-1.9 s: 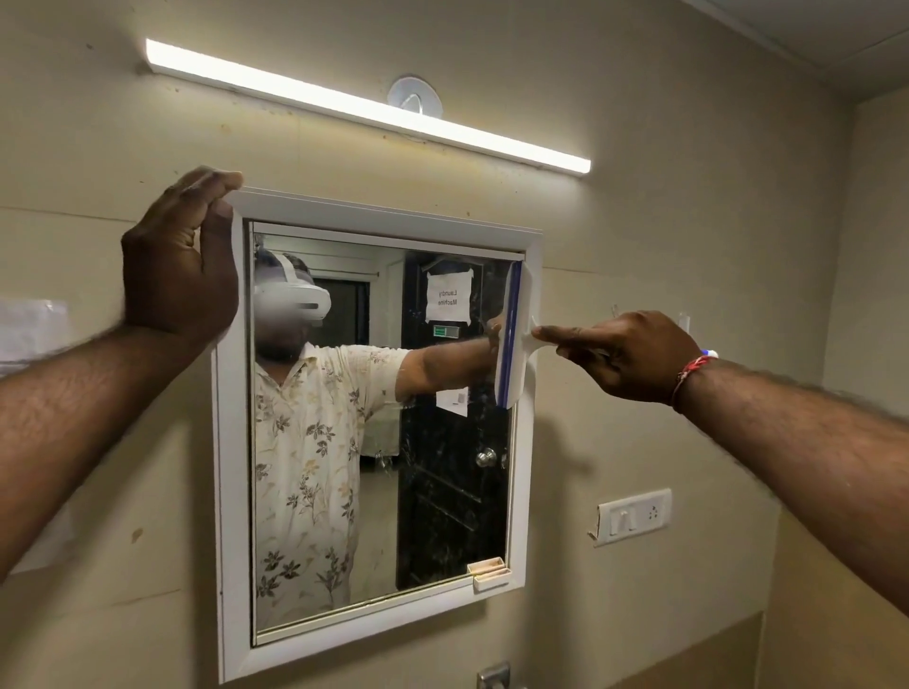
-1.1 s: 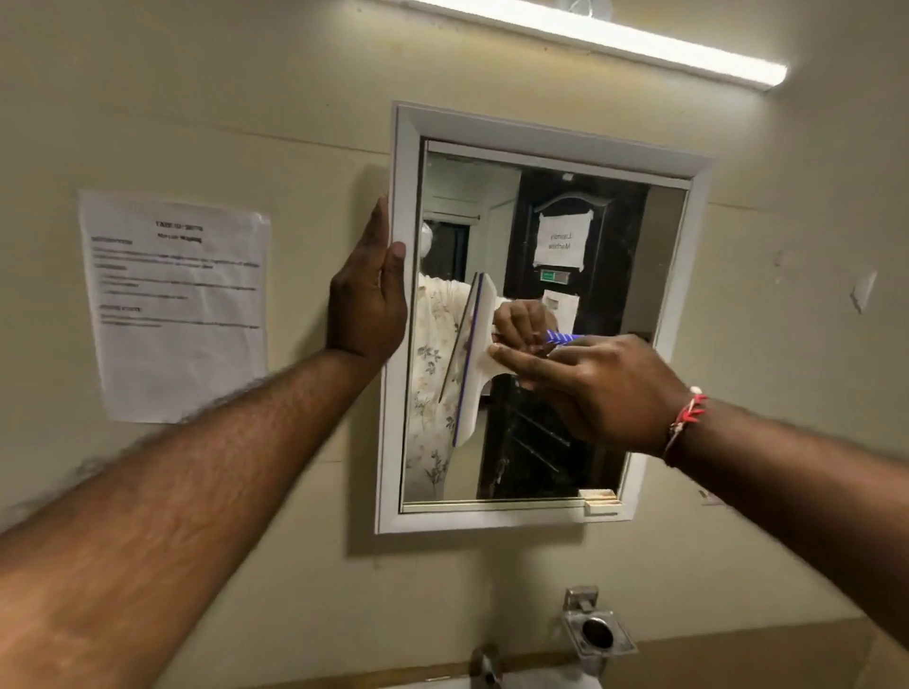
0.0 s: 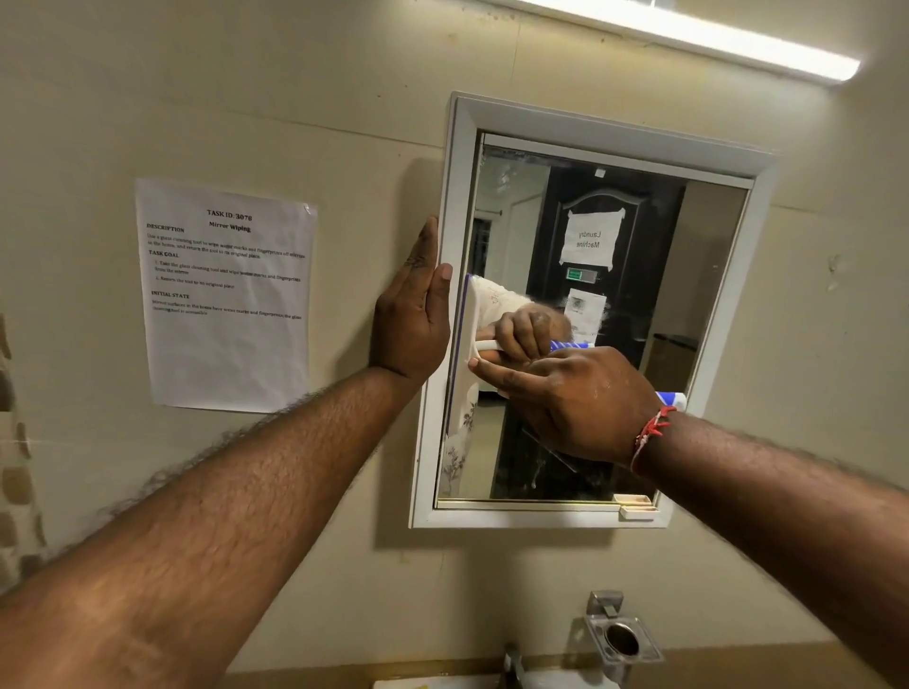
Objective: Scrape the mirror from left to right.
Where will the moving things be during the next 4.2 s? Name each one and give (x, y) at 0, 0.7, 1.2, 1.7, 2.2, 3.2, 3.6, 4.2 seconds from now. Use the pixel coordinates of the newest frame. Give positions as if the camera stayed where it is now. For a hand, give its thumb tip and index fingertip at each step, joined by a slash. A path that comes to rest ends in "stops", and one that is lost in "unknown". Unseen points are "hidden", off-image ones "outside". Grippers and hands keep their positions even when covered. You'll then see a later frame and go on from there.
white and blue squeegee: (464, 358) (497, 359) (600, 368) (672, 378) (688, 382) (696, 387) (614, 394) (465, 436)
left hand: (443, 267)/(425, 222) (444, 268)/(426, 224) (444, 268)/(426, 228) (442, 269)/(429, 228) (442, 270)/(428, 228) (441, 275)/(431, 232) (441, 310)/(423, 272) (430, 381)/(416, 339)
right hand: (510, 397)/(477, 356) (540, 394)/(507, 359) (643, 401)/(612, 360) (720, 408)/(687, 364) (738, 405)/(705, 367) (744, 412)/(714, 373) (658, 433)/(630, 387) (504, 478)/(472, 435)

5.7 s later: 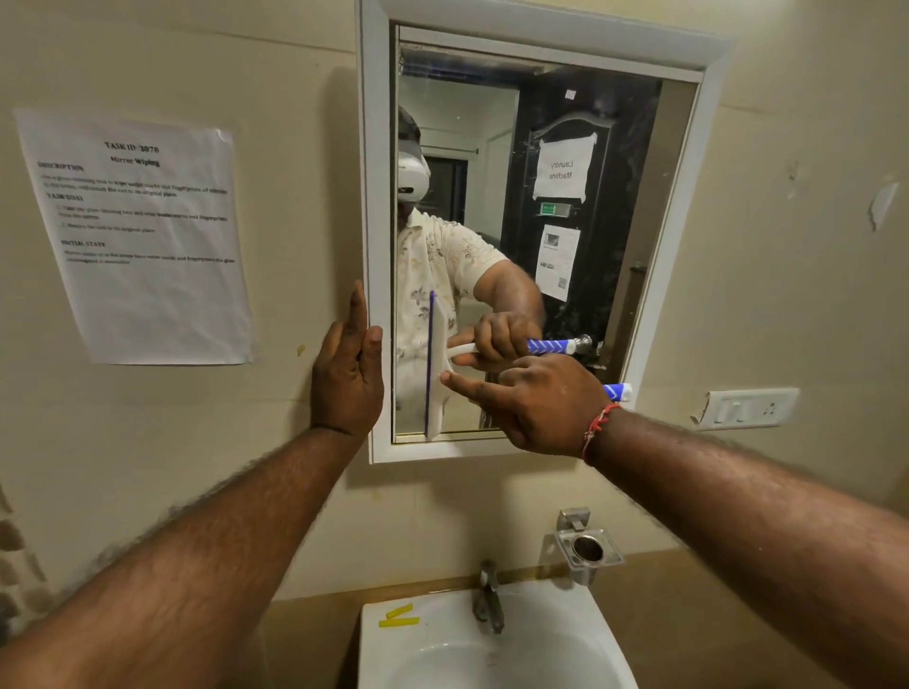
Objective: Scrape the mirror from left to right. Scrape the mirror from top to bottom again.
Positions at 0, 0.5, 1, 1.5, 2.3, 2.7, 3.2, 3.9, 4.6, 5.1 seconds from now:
white and blue squeegee: (440, 369) (528, 369) (581, 369) (619, 369) (628, 370) (603, 340) (533, 77) (500, 53) (495, 57) (488, 125)
left hand: (367, 329)/(345, 289) (369, 331)/(345, 290) (368, 331)/(346, 290) (368, 332)/(345, 291) (371, 334)/(346, 290) (374, 326)/(352, 274) (354, 11)/outside (348, 26)/outside (352, 40)/outside (348, 25)/outside
right hand: (485, 399)/(447, 364) (574, 403)/(539, 365) (627, 401)/(596, 362) (666, 397)/(634, 359) (669, 400)/(637, 359) (645, 372)/(620, 328) (553, 107)/(558, 61) (523, 61)/(534, 27) (507, 91)/(522, 29) (501, 163)/(506, 98)

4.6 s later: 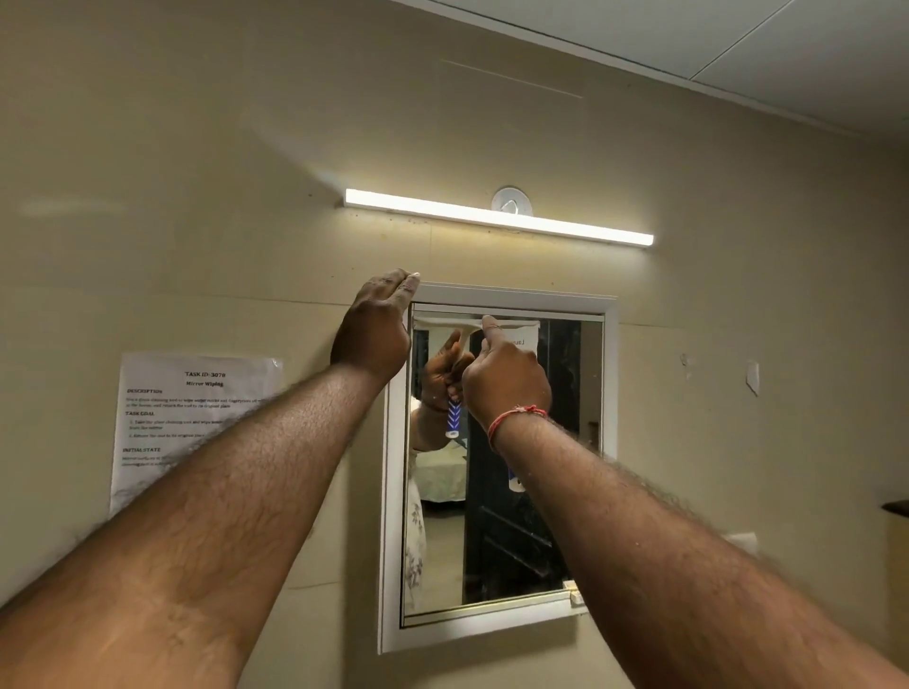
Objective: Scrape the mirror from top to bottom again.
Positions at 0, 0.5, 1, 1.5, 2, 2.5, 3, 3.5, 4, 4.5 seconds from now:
white and blue squeegee: (477, 325) (476, 362) (475, 389) (471, 431) (468, 480) (468, 585) (466, 619) (487, 563) (525, 348) (536, 323)
left hand: (386, 315)/(406, 269) (385, 309)/(406, 270) (386, 314)/(405, 273) (391, 386)/(386, 338) (386, 440)/(384, 391) (392, 507)/(382, 463) (393, 536)/(380, 487) (389, 516)/(383, 463) (406, 304)/(424, 259) (402, 306)/(429, 288)
right hand: (487, 345)/(491, 310) (487, 386)/(485, 346) (488, 414)/(488, 374) (482, 463)/(487, 418) (482, 521)/(490, 471) (479, 635)/(489, 577) (483, 662)/(490, 605) (499, 590)/(504, 546) (533, 362)/(533, 336) (548, 329)/(547, 311)

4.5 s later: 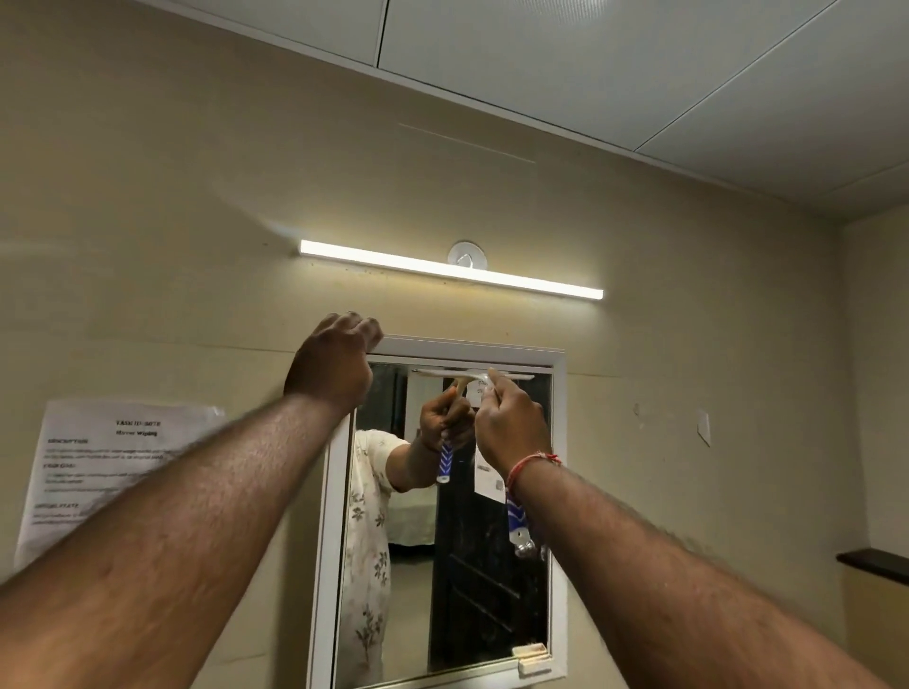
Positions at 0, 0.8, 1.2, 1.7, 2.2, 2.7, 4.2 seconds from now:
white and blue squeegee: (480, 376) (476, 374) (478, 401) (476, 465) (476, 558) (474, 618) (496, 596)
left hand: (346, 358)/(375, 339) (350, 363)/(369, 348) (344, 369)/(369, 354) (359, 369)/(374, 339) (386, 484)/(351, 430) (390, 589)/(340, 523) (323, 545)/(310, 494)
right hand: (490, 383)/(492, 364) (486, 382)/(486, 361) (485, 421)/(489, 387) (481, 488)/(485, 449) (481, 587)/(490, 544) (482, 651)/(489, 607) (509, 615)/(506, 581)

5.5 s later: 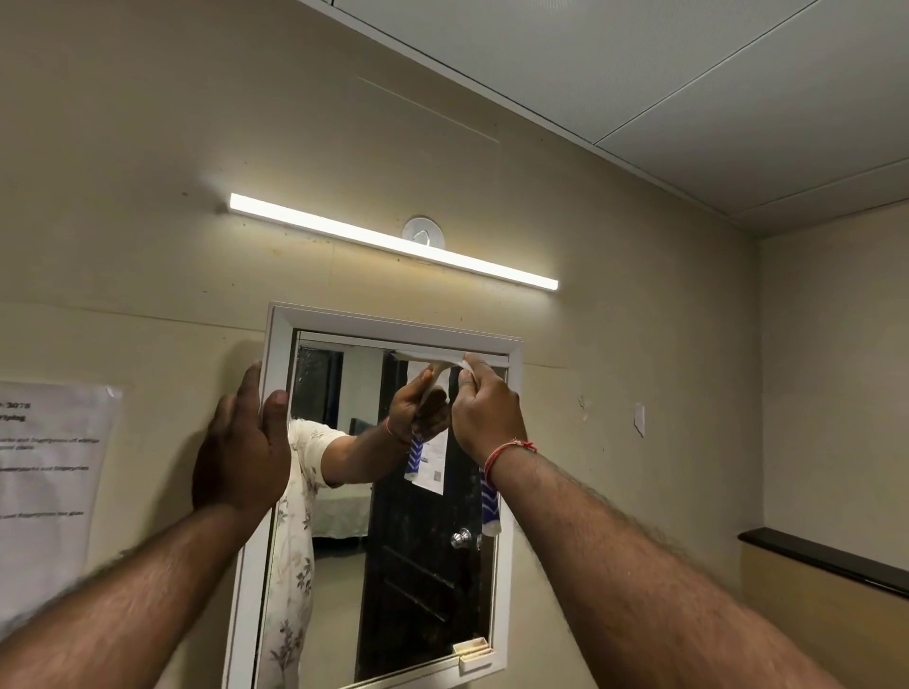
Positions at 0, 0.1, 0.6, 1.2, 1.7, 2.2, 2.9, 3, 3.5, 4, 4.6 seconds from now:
white and blue squeegee: (457, 361) (455, 364) (457, 391) (448, 518) (442, 599) (436, 668) (434, 672) (435, 672) outside outside outside
left hand: (279, 396)/(254, 368) (279, 394)/(253, 368) (279, 397)/(253, 367) (278, 404)/(252, 374) (267, 469)/(240, 437) (259, 502)/(233, 468) (255, 524)/(230, 489) (255, 526)/(229, 491) (250, 542)/(228, 507) (247, 574)/(222, 537) (253, 583)/(232, 541)
right hand: (467, 369)/(470, 351) (468, 369)/(470, 351) (466, 399)/(471, 378) (457, 532)/(454, 499) (453, 619)/(457, 584) outside/(453, 652) outside/(452, 653) outside/(453, 655) outside outside outside

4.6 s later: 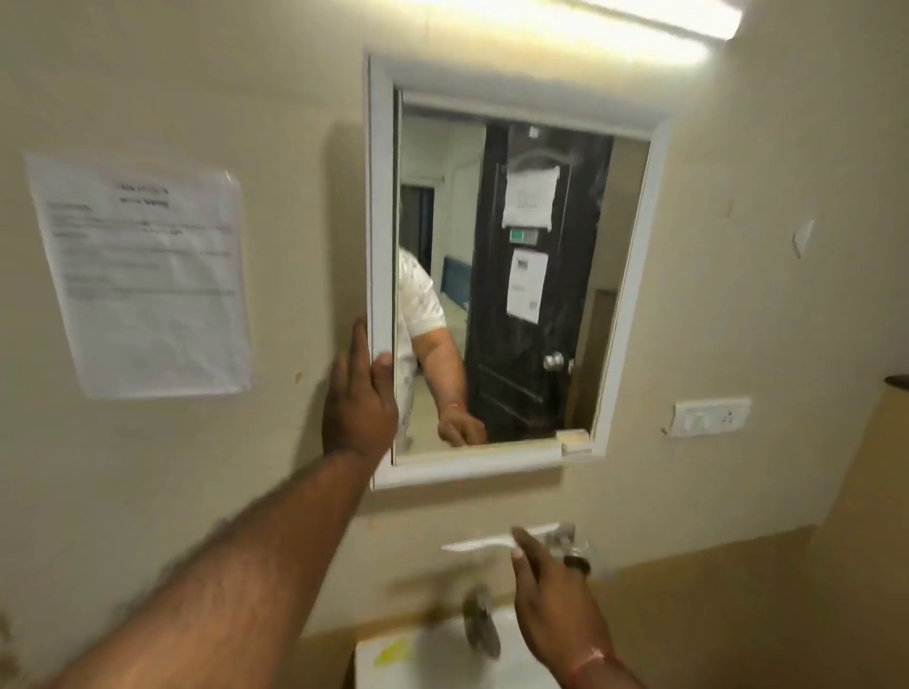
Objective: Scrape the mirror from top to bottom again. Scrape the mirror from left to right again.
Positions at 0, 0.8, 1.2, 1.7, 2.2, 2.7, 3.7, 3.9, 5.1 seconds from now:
white and blue squeegee: (504, 540) (417, 210) (410, 194) (411, 193) (431, 195) (552, 210) (616, 217) (519, 261) (410, 296)
left hand: (383, 357)/(360, 324) (371, 164)/(358, 146) (379, 167)/(357, 139) (381, 168)/(356, 143) (383, 172)/(357, 146) (381, 174)/(357, 152) (382, 177)/(357, 155) (379, 183)/(357, 163) (374, 221)/(358, 192)
right hand: (518, 547)/(509, 524) (460, 232)/(430, 181) (444, 222)/(412, 169) (450, 225)/(417, 165) (462, 214)/(437, 164) (586, 217)/(560, 173) (648, 217)/(622, 180) (546, 281)/(516, 240) (435, 318)/(410, 278)

